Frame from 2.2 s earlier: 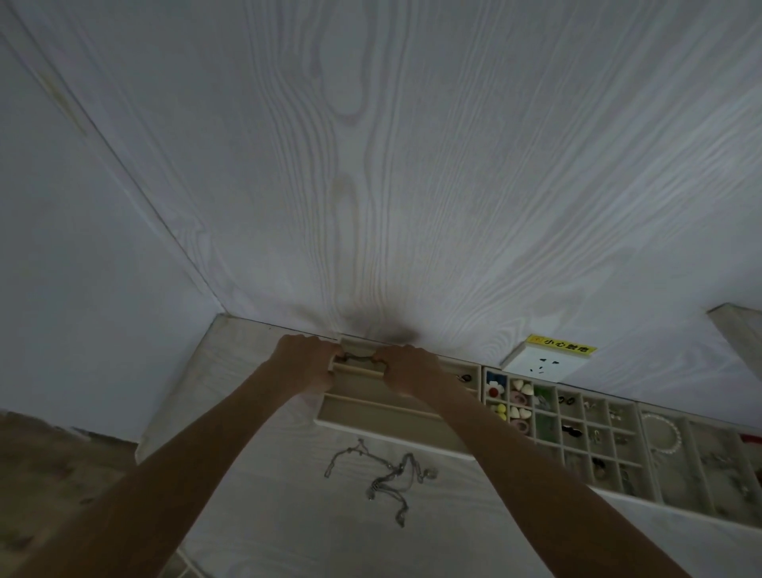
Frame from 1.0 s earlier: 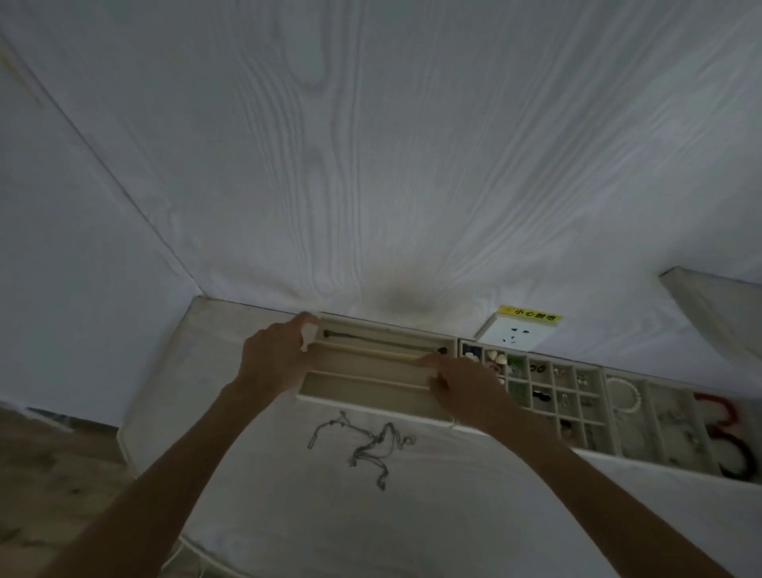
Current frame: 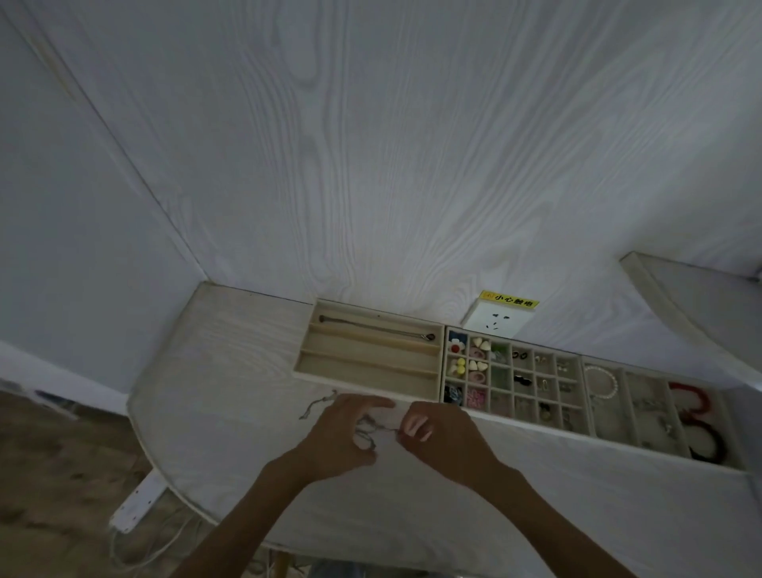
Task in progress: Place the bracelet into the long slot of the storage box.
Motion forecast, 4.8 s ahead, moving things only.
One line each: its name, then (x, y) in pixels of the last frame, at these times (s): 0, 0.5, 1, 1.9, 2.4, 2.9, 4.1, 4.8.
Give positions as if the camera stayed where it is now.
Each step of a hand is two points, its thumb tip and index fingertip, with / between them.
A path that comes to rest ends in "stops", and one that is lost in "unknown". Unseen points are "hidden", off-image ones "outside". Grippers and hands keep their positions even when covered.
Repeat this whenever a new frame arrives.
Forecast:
thin silver chain bracelet: (379, 425) (416, 369) (436, 327) (418, 332) (400, 331) (404, 318) (404, 340) (400, 323)
left hand: (381, 456)/(396, 408) (412, 378)/(414, 383) (389, 348)/(398, 346) (380, 341)/(380, 339) (390, 363)/(397, 329) (382, 338)/(378, 334) (398, 354)/(400, 326) (370, 333)/(367, 330)
right hand: (397, 433)/(402, 436) (438, 360)/(444, 357) (496, 313)/(501, 318) (466, 325)/(470, 328) (417, 316)/(423, 318) (437, 302)/(443, 306) (427, 338)/(429, 340) (447, 316)/(451, 321)

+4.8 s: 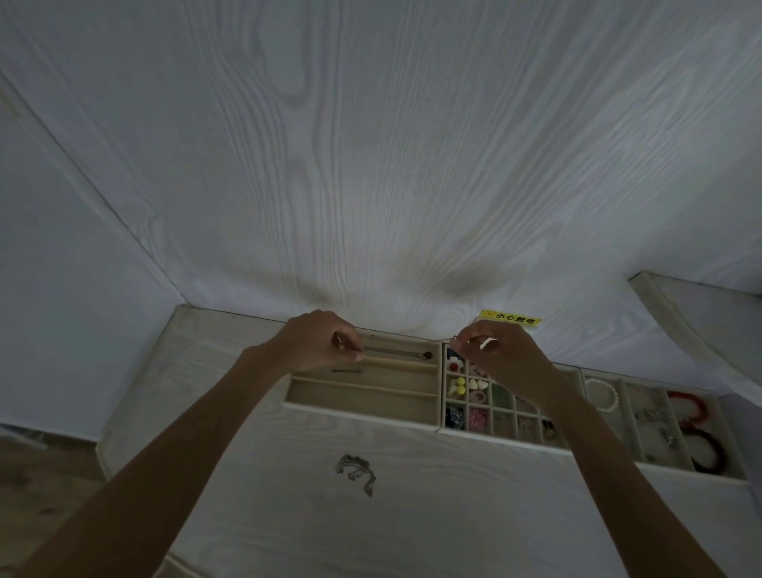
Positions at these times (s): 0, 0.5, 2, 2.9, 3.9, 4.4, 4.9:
thin silver chain bracelet: (398, 347) (373, 372) (366, 376) stops
left hand: (366, 358)/(363, 354) (316, 359)/(319, 355) (310, 360)/(313, 356) (296, 368)/(307, 355) (293, 371)/(311, 348) (280, 409)/(299, 378) (321, 428)/(329, 424)
right hand: (449, 340)/(453, 346) (431, 375)/(431, 379) (454, 392)/(417, 371) (453, 387)/(420, 373) (446, 389)/(415, 378) (442, 390)/(418, 374) (390, 471)/(389, 456)

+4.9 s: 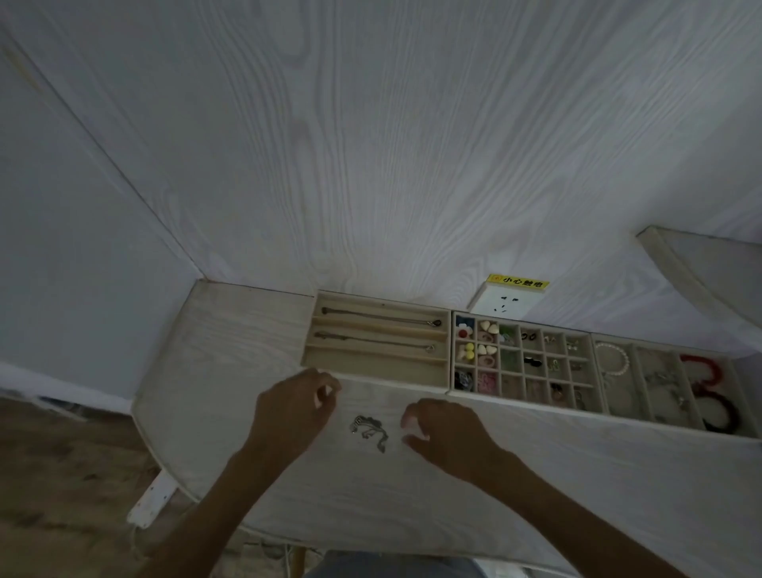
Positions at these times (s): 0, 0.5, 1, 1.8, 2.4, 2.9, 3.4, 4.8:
fine silver chain bracelet: (370, 430) (362, 423) (361, 429) (408, 356) (422, 333) (383, 366) (377, 366) (374, 370)
left hand: (334, 389)/(342, 386) (355, 426)/(354, 419) (356, 424)/(360, 434) (385, 364)/(395, 388) (401, 341)/(405, 359) (339, 349)/(342, 347) (314, 351)/(302, 346) (289, 395)/(323, 344)
right hand: (401, 429)/(400, 416) (363, 417)/(360, 408) (360, 422)/(363, 417) (454, 340)/(440, 335) (457, 310)/(447, 307) (444, 356)/(442, 366) (446, 365)/(448, 382) (467, 384)/(430, 363)

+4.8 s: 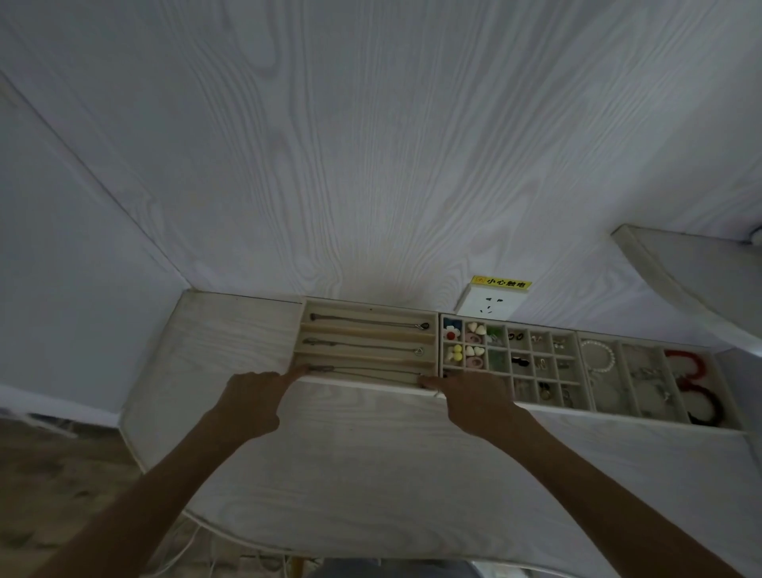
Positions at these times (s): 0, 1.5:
left hand: (278, 402)/(312, 350) (295, 382)/(305, 348)

